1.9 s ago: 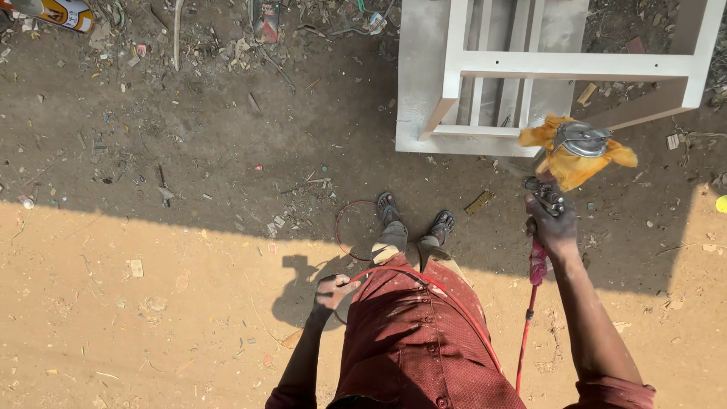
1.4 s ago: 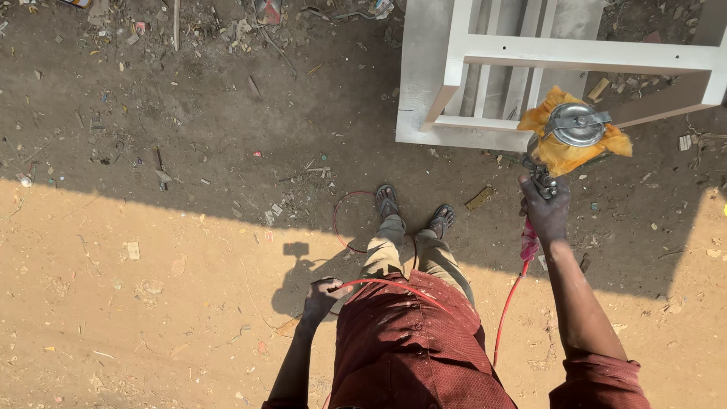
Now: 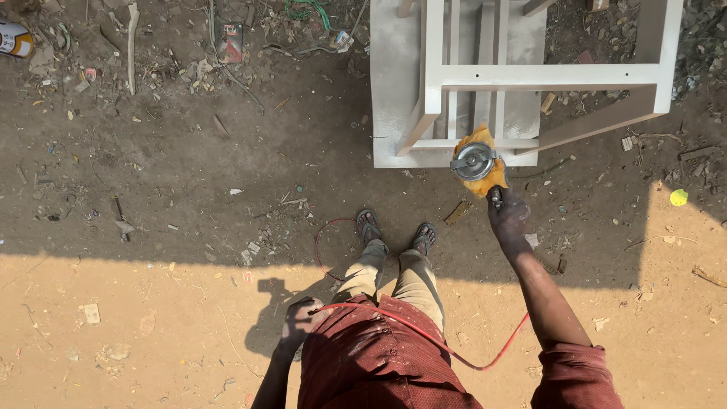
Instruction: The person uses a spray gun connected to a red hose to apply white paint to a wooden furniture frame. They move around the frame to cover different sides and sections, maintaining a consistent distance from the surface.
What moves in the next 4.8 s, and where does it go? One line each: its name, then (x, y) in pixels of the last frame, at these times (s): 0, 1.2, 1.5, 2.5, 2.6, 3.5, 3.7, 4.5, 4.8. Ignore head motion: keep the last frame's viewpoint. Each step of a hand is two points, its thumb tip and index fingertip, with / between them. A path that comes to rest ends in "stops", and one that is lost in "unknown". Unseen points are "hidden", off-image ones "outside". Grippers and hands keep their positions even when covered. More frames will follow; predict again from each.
spray gun with orange cloth: (482, 173) (602, 176) (580, 233) (569, 178) (533, 163) (580, 252) (527, 243) (474, 212) (515, 244)
red air hose: (366, 307) (404, 314) (418, 326) (384, 324) (374, 324) (376, 349) (375, 360) (380, 370) (378, 360)
left hand: (326, 309)/(323, 302) (377, 323)/(360, 322) (390, 344)/(378, 338) (358, 333)/(349, 327) (348, 333)/(339, 328) (341, 355)/(336, 353) (348, 369)/(342, 367) (351, 380)/(344, 378) (355, 367)/(353, 362)
right hand: (488, 191)/(496, 179) (572, 211)/(577, 206) (560, 257)/(567, 253) (546, 215)/(553, 204) (514, 205)/(519, 190) (534, 244)/(535, 245) (491, 247)/(491, 252) (450, 234)/(454, 236) (467, 249)/(469, 245)

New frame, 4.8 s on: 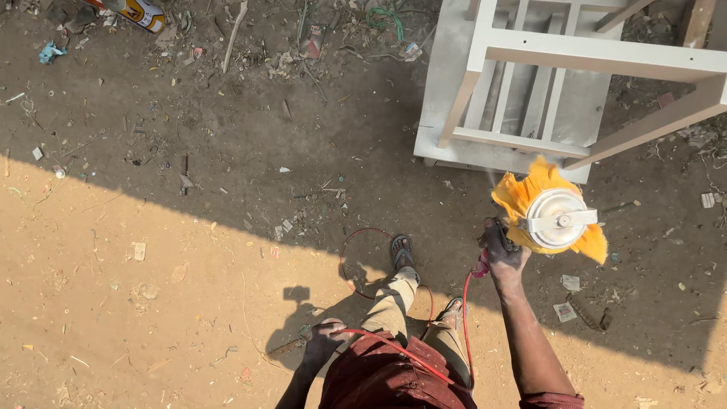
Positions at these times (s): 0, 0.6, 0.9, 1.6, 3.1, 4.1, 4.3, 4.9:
spray gun with orange cloth: (540, 225) (622, 237) (592, 187) (580, 158) (658, 231) (712, 200) (720, 192) outside
red air hose: (375, 336) (371, 284) (370, 272) (362, 264) (456, 354) (544, 304) (564, 294) (700, 323)
left hand: (350, 335)/(349, 330) (339, 272)/(335, 271) (336, 256)/(330, 257) (333, 246)/(327, 242) (424, 385)/(415, 393) (532, 332)/(519, 347) (553, 329)/(542, 346) (714, 374)/(716, 393)
right hand: (487, 222)/(491, 220) (577, 225)/(574, 228) (577, 197)/(586, 195) (564, 177)/(594, 170) (618, 240)/(615, 242) (683, 224)/(687, 225) (701, 220)/(701, 219) outside

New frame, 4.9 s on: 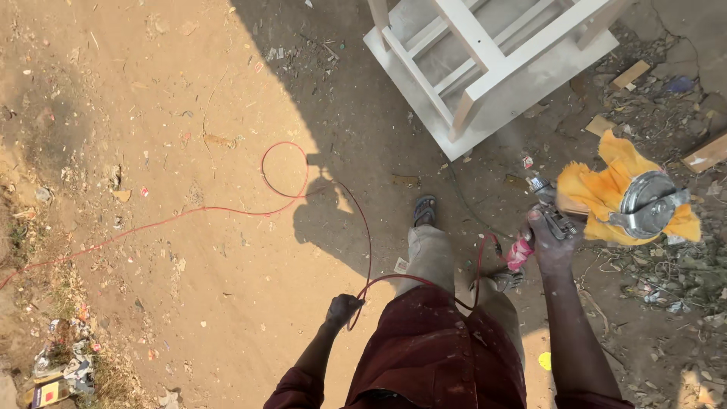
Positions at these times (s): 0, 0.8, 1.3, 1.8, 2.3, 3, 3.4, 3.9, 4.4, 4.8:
spray gun with orange cloth: (596, 207) (571, 161) (651, 116) (560, 113) (666, 53) (651, 63) (571, 112) (621, 75) (626, 95) (651, 144)
red air hose: (395, 275) (452, 289) (532, 336) (544, 308) (643, 305) (599, 308) (556, 311) (568, 298) (576, 301) (589, 296)
left hand: (366, 297)/(358, 307) (423, 324)/(418, 337) (527, 390)/(528, 406) (539, 360)/(541, 373) (643, 355)/(639, 362) (577, 350)/(573, 352) (532, 349)/(527, 352) (538, 343)/(533, 341) (546, 339)/(540, 337) (556, 332)/(547, 328)
right hand: (533, 215)/(542, 204) (532, 192)/(540, 189) (599, 160)/(605, 155) (551, 149)/(547, 140) (626, 105)/(631, 100) (606, 105)/(615, 94) (550, 146)/(556, 133) (581, 98)/(598, 76) (584, 122)/(587, 107) (616, 168)/(613, 158)

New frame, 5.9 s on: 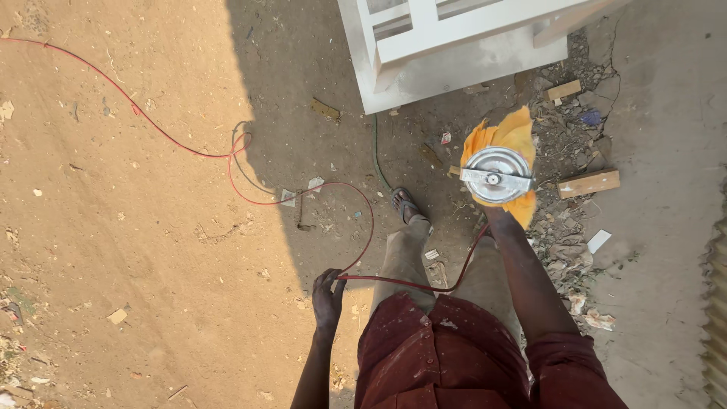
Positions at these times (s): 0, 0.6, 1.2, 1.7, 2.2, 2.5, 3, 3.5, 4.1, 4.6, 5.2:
spray gun with orange cloth: (496, 182) (490, 144) (501, 165) (490, 154) (549, 167) (608, 132) outside (725, 89) outside outside outside
red air hose: (384, 279) (369, 281) (368, 293) (368, 289) (379, 304) (373, 291) (385, 267) (462, 295) (509, 292) (527, 293) (536, 284)
left hand: (344, 279)/(339, 270) (332, 282)/(329, 274) (334, 289)/(331, 282) (332, 284)/(328, 277) (346, 300)/(341, 291) (335, 292)/(329, 284) (345, 272)/(336, 282) (446, 355)/(455, 376) (500, 343)/(506, 357) (521, 347)/(526, 361) (527, 323)/(527, 333)
right hand: (487, 172)/(500, 160) (478, 174)/(489, 167) (485, 176)/(495, 169) (483, 175)/(492, 169) (516, 169)/(531, 164) (555, 145)/(572, 139) (678, 182)/(679, 178) (662, 127)/(670, 115) outside outside outside

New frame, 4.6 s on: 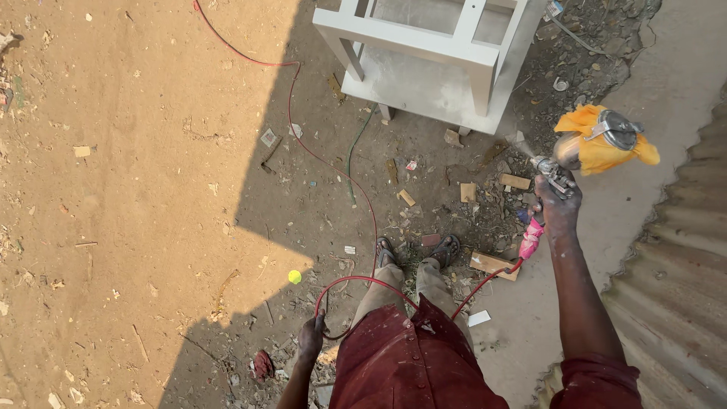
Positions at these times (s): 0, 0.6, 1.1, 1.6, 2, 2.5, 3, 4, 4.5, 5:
spray gun with orange cloth: (582, 152) (669, 179) (454, 203) (411, 183) (393, 192) (485, 213) (673, 74) outside (627, 14) outside
red air hose: (358, 277) (368, 274) (344, 268) (319, 251) (313, 235) (327, 222) (413, 213) (469, 241) (480, 238) (485, 244)
left hand: (324, 306)/(326, 325) (341, 294)/(342, 308) (315, 290)/(317, 299) (288, 268)/(292, 280) (288, 247)/(291, 259) (290, 243)/(293, 259) (373, 249)/(372, 270) (447, 269)/(449, 285) (457, 269)/(457, 282) (458, 278)/(460, 291)
right hand: (536, 179)/(543, 170) (588, 203)/(597, 197) (418, 213)/(441, 198) (392, 201)/(390, 191) (382, 208)/(391, 192) (445, 215)/(453, 213) (635, 112)/(635, 108) outside (626, 56)/(626, 53) outside

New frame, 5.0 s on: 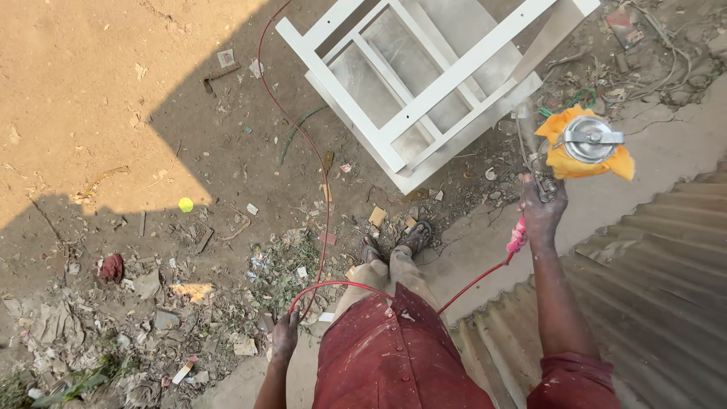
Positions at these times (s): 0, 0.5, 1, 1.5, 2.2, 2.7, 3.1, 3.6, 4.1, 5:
spray gun with orange cloth: (573, 157) (573, 172) (570, 150) (556, 167) (533, 172) (516, 157) (548, 131) (570, 94) (577, 93) (563, 212)
red air hose: (338, 283) (336, 285) (332, 289) (351, 287) (392, 283) (397, 275) (400, 271) (402, 270) (404, 264) (386, 272)
left hand: (299, 301)/(298, 309) (291, 298)/(291, 304) (287, 298)/(285, 299) (312, 301)/(311, 306) (364, 296)/(355, 299) (373, 294)/(367, 301) (378, 293)/(372, 301) (382, 291)/(377, 299) (382, 289)/(378, 298) (361, 292)/(357, 296)
right hand: (525, 179)/(532, 177) (520, 172)/(550, 168) (522, 160)/(539, 154) (512, 169)/(524, 167) (511, 196)/(512, 190) (510, 187)/(511, 182) (532, 175)/(533, 163) (536, 152)/(520, 128) (551, 158)/(531, 131) (503, 235)/(507, 228)

